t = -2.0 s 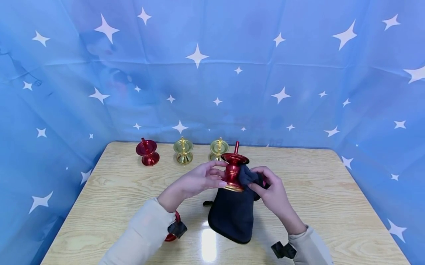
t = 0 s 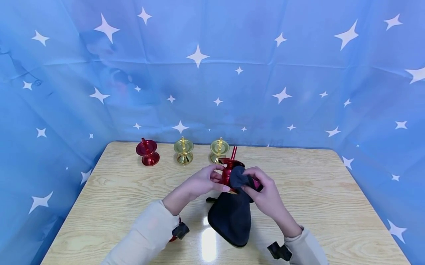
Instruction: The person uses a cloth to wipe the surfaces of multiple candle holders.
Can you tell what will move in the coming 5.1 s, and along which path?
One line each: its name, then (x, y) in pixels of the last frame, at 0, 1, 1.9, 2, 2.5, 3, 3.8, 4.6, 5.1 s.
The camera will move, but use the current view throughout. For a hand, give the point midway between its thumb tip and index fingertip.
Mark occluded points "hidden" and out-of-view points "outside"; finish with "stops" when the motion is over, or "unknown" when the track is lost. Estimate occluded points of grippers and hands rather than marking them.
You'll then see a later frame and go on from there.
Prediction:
red candle holder: (228, 174) (232, 173) (231, 175) (231, 175) (231, 180) (229, 179) (228, 178) (199, 158) (180, 171)
left hand: (233, 178) (235, 175) (232, 179) (231, 176) (233, 169) (234, 166) (226, 167) (194, 151) (176, 165)
right hand: (247, 181) (252, 180) (252, 181) (252, 181) (252, 183) (250, 184) (248, 185) (252, 183) (257, 185)

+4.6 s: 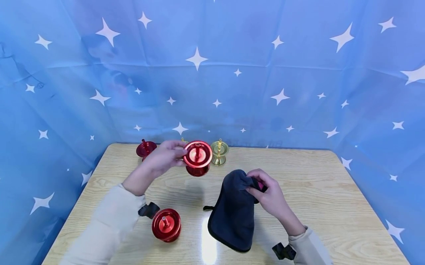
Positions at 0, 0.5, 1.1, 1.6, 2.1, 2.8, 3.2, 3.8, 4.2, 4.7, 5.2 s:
red candle holder: (198, 158) (180, 172) (179, 182) stops
gold candle holder: (183, 142) (183, 142) (183, 142) (183, 142) (183, 142) (173, 157) (172, 153) (190, 146) (214, 167) (222, 176) (224, 176)
dark navy cloth: (234, 211) (237, 213) (237, 214) (237, 214) (237, 215) (237, 215) (237, 215) (238, 211) (245, 194) (237, 197) (233, 201)
left hand: (193, 151) (176, 165) (176, 177) (175, 169) (176, 154) (170, 154) (171, 151) (187, 144) (213, 163) (224, 170) (225, 172)
right hand: (251, 183) (255, 185) (256, 186) (256, 187) (257, 188) (256, 189) (257, 188) (259, 181) (262, 170) (251, 172) (242, 174)

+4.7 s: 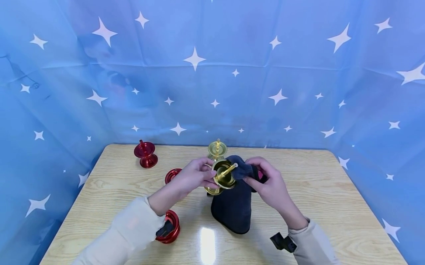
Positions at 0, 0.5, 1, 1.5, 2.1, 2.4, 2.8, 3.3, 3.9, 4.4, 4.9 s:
gold candle holder: (221, 177) (222, 178) (222, 181) (224, 183) (225, 183) (226, 184) (222, 187) (222, 187) (224, 186) (224, 183) (221, 182)
dark navy cloth: (236, 197) (232, 202) (232, 204) (232, 205) (234, 205) (233, 206) (233, 210) (232, 212) (232, 211) stops
left hand: (223, 170) (224, 173) (226, 176) (229, 178) (229, 176) (227, 175) (228, 176) (231, 180) (228, 183) (225, 179) (223, 178)
right hand: (250, 172) (241, 174) (237, 179) (237, 180) (245, 173) (251, 170) (238, 182) (235, 185) (246, 178) (247, 175) (241, 187)

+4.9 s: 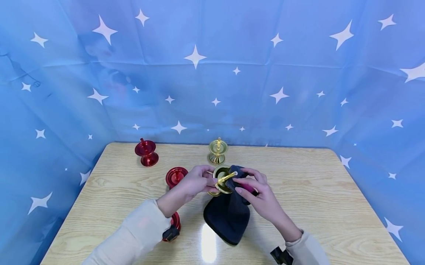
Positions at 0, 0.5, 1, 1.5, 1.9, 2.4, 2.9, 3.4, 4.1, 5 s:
gold candle holder: (222, 181) (223, 183) (224, 187) (223, 182) (226, 190) (224, 180) (223, 186) (221, 183) (222, 179) (222, 179)
dark navy cloth: (230, 208) (231, 209) (231, 211) (228, 215) (228, 216) (227, 217) (227, 217) (227, 216) (224, 214) (221, 213)

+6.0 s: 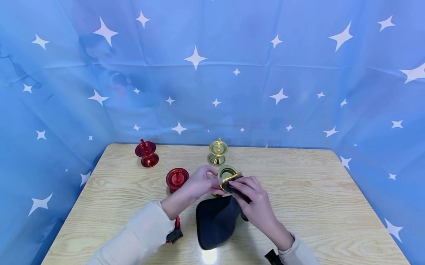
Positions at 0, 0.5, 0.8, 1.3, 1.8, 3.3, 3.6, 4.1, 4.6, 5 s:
left hand: (226, 179) (220, 168) (223, 167) (226, 169) (231, 175) (229, 176) (229, 178) (229, 174) (230, 178) (230, 174)
right hand: (236, 188) (252, 182) (247, 184) (247, 184) (248, 178) (247, 180) (241, 183) (246, 184) stops

